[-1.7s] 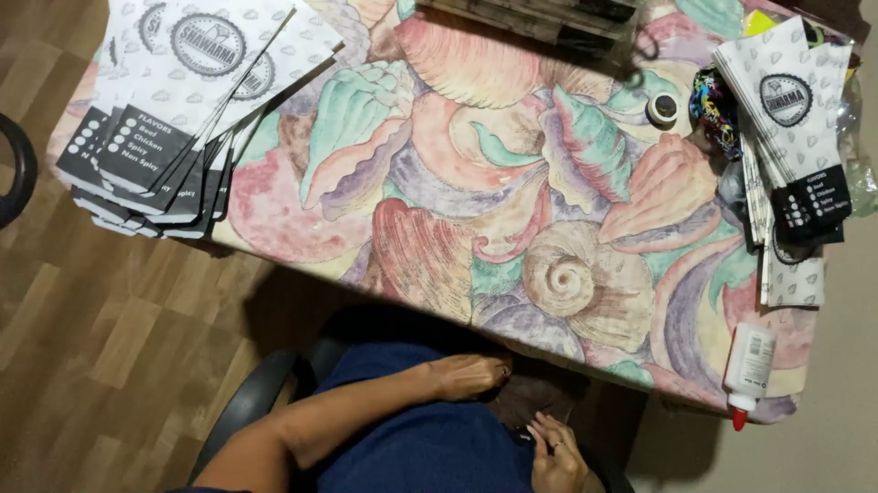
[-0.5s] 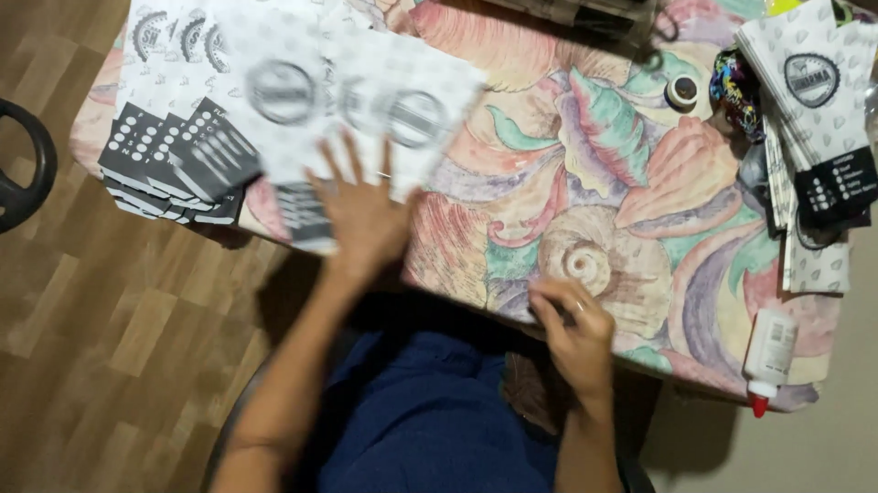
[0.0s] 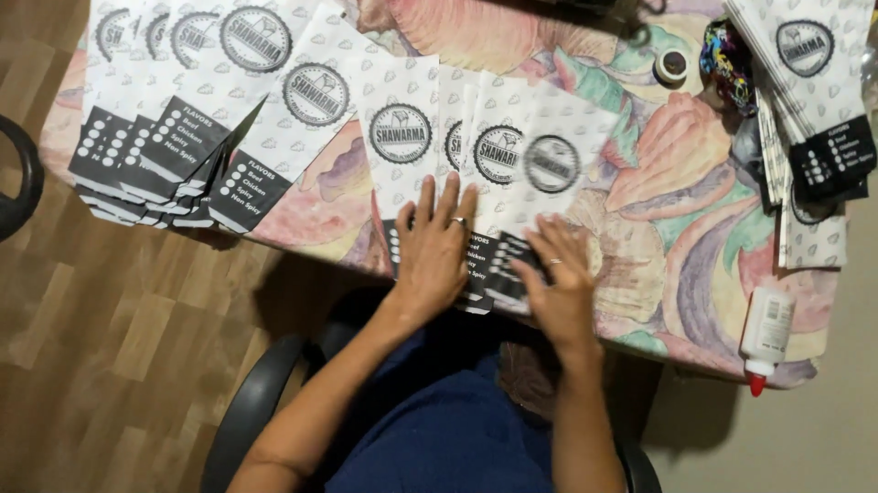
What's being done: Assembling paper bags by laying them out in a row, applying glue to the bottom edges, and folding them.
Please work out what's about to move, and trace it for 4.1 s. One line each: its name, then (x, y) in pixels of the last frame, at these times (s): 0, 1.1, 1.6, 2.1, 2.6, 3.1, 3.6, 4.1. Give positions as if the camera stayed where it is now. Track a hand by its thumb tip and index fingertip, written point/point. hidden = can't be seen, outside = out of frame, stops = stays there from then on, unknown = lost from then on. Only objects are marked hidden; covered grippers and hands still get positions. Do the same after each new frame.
shawarma paper bag: (540, 192) (559, 204) (559, 207) (564, 203) (572, 213) (633, 225) (670, 237) (670, 237)
shawarma paper bag: (491, 185) (500, 170) (500, 170) (500, 170) (513, 172) (571, 194) (581, 199) (584, 216)
shawarma paper bag: (407, 171) (383, 148) stops
left hand: (457, 235)/(474, 188) (537, 311)/(533, 305) (530, 302)/(531, 302) (526, 295)/(539, 293) (480, 266)/(511, 241) (540, 287)/(555, 263) (537, 278)/(551, 258) (515, 268)/(534, 247)
right hand: (511, 261)/(524, 231) (541, 312)/(548, 307) (552, 309)/(558, 306) (571, 309)/(564, 297) (601, 310)/(601, 293) (603, 311)/(620, 296) (551, 312)/(558, 288) (575, 325)/(584, 309)

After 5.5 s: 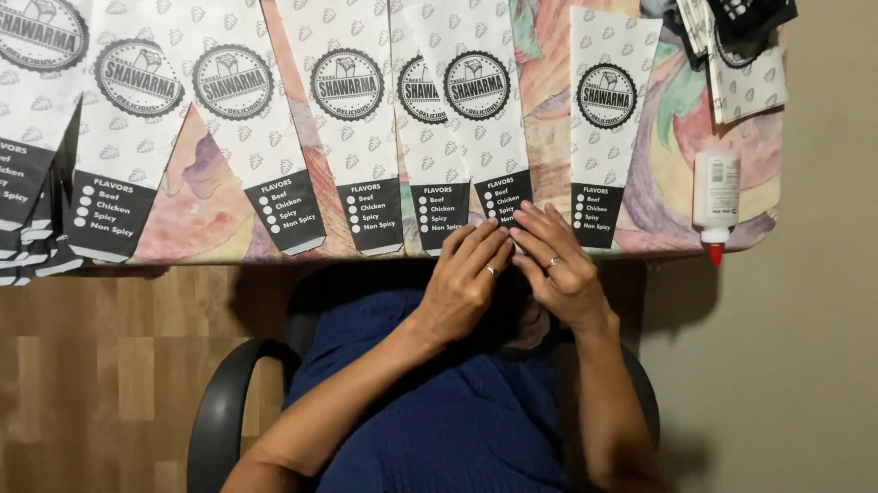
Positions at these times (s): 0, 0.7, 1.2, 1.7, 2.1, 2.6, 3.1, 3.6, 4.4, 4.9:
shawarma paper bag: (487, 120) (515, 127) (517, 127) (540, 124) (568, 126) stops
shawarma paper bag: (429, 129) (429, 129) (429, 129) (429, 129) (429, 129) (429, 129) (442, 124) (455, 126) (463, 126) (509, 127)
left hand: (510, 256)/(514, 243) (512, 244)/(508, 243) (494, 244)/(505, 244) (524, 239)/(543, 212) (548, 241)/(567, 216) (566, 247)/(585, 222) (457, 258)/(453, 244) (459, 248)/(456, 243) (456, 242)/(475, 222) (503, 249)/(521, 227)
right hand: (506, 252)/(507, 231) (520, 247)/(526, 242) (530, 242)/(533, 231) (597, 236)/(605, 213) (621, 236)/(629, 216) (622, 237)/(637, 216) (462, 258)/(467, 240) (469, 250)/(468, 244) (554, 238)/(549, 222) (559, 242)/(567, 222)

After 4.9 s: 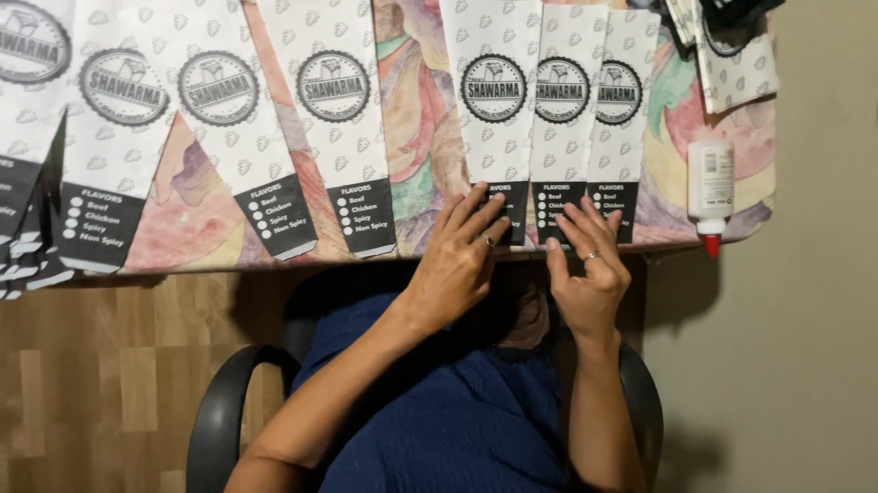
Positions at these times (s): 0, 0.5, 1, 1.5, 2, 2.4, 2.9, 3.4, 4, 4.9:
shawarma paper bag: (343, 125) (357, 121) (437, 116) (439, 124) stops
shawarma paper bag: (241, 129) (241, 129) (241, 129) (241, 129) (241, 129) (237, 128) (379, 117) (375, 125) stops
shawarma paper bag: (115, 133) (115, 133) (115, 133) (115, 133) (115, 133) (115, 133) (115, 133) (115, 133) (115, 133) (158, 130)
left hand: (494, 245)/(510, 223) (398, 231)/(400, 203) (451, 236)/(445, 224) (441, 250)/(436, 244) (430, 239)/(436, 232) (303, 212)/(303, 191) (401, 221)/(411, 190) (392, 253)/(381, 234) (382, 250)/(380, 240) (178, 221)/(154, 169)
right hand: (550, 237)/(557, 217) (491, 244)/(492, 227) (488, 241)/(488, 225) (450, 252)/(455, 240) (457, 240)/(457, 234) (457, 243)/(448, 234) (458, 242)/(447, 230) (411, 250)/(416, 228) (391, 250)/(396, 245) (402, 245)/(386, 236)

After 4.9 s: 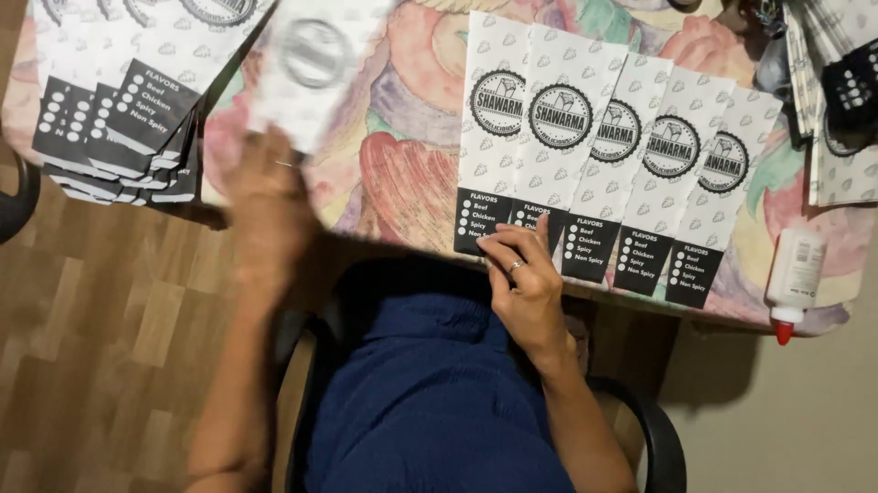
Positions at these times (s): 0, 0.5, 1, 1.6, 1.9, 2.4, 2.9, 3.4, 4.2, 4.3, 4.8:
shawarma paper bag: (299, 93) (432, 122) (439, 128) (438, 126) (438, 127) (437, 124) (439, 125) (445, 131) stops
shawarma paper bag: (187, 34) (187, 34) (187, 34) (187, 34) (187, 34) (187, 34) (187, 34) (187, 34) (378, 104) (378, 104) (388, 109)
left hand: (287, 178)/(289, 126) (451, 200)/(435, 167) (442, 209)/(441, 174) (457, 206)/(445, 178) (422, 248)/(424, 237) (417, 242)/(421, 234) (415, 238)/(417, 235) (348, 209)/(362, 193) (383, 206)/(396, 167) (378, 205)/(388, 159) (384, 206)/(399, 164)
right hand: (489, 253)/(480, 241) (487, 255)/(481, 240) (487, 256)/(476, 244) (484, 255)/(477, 239) (468, 257)/(462, 240) (455, 251)/(465, 241) (431, 243)/(436, 241) (436, 242)/(432, 234) (439, 244)/(426, 229) stops

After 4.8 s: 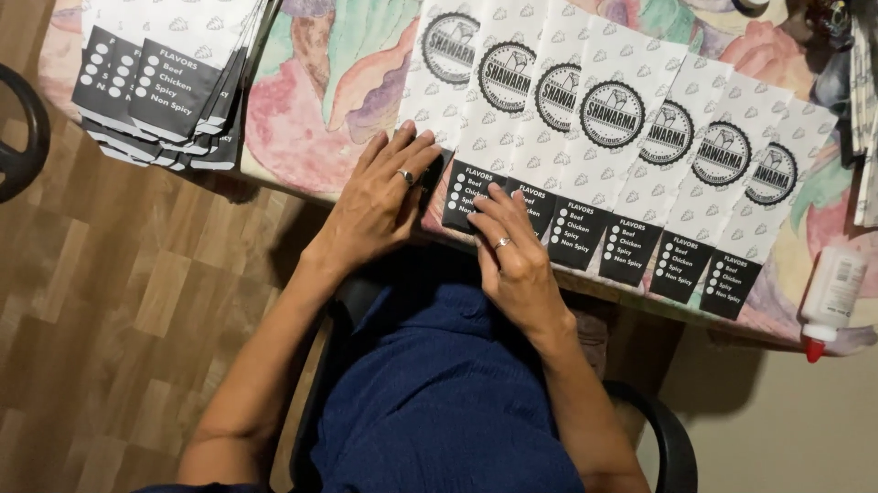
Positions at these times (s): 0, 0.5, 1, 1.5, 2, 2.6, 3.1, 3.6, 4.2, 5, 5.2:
shawarma paper bag: (192, 19) (192, 19) (192, 19) (192, 19) (192, 19) (290, 49) (372, 70) (367, 74) (365, 74) (360, 87) (360, 87)
shawarma paper bag: hidden hidden hidden hidden hidden (212, 17) (212, 17) (212, 17) (212, 17) (193, 19) (186, 20)
left hand: (421, 190)/(443, 147) (426, 189)/(447, 155) (396, 215)/(400, 204) (399, 196)/(400, 194) (388, 196)/(400, 191) (292, 124)/(287, 95) (363, 165)/(377, 139) (335, 200)/(336, 180) (335, 179)/(331, 170) (197, 90)/(196, 82) (161, 81)/(178, 96)
right hand: (474, 234)/(466, 216) (476, 234)/(469, 218) (400, 221)/(413, 209) (414, 208)/(419, 207) (415, 212)/(416, 207) (418, 210)/(414, 204) (417, 212)/(412, 200) (341, 205)/(353, 189) (355, 192)/(359, 190) stops

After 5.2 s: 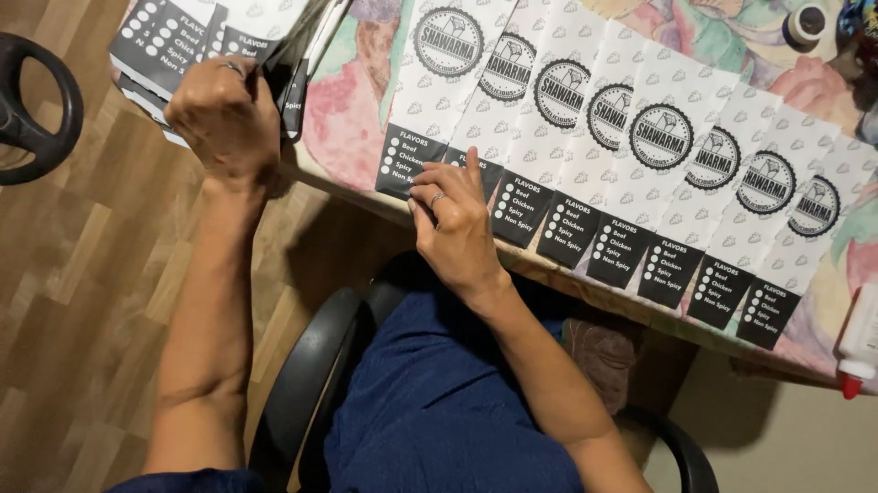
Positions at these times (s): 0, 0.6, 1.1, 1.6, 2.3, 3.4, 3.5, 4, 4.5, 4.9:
shawarma paper bag: (269, 16) (373, 61) (366, 59) (364, 62) (368, 60) (383, 126) stops
white glue bottle with red cap: (866, 333) (866, 333) (866, 333) (866, 333) (866, 333) (866, 333) outside outside outside outside
left hand: (235, 73)/(249, 88) (394, 155)/(365, 134) (328, 155)/(324, 145) (326, 176)/(331, 169) (306, 156)/(326, 152) (527, 209)/(545, 194) (603, 243)/(630, 220) (751, 327)/(748, 318) (734, 344)/(741, 318) (715, 336)/(734, 307)
right hand: (411, 196)/(412, 196) (406, 195)/(405, 187) (401, 193)/(397, 179) (335, 185)/(350, 179) (355, 173)/(355, 171) (840, 309)/outside (826, 323)/(872, 311) outside (812, 382)/(867, 400) (787, 365)/(839, 381)

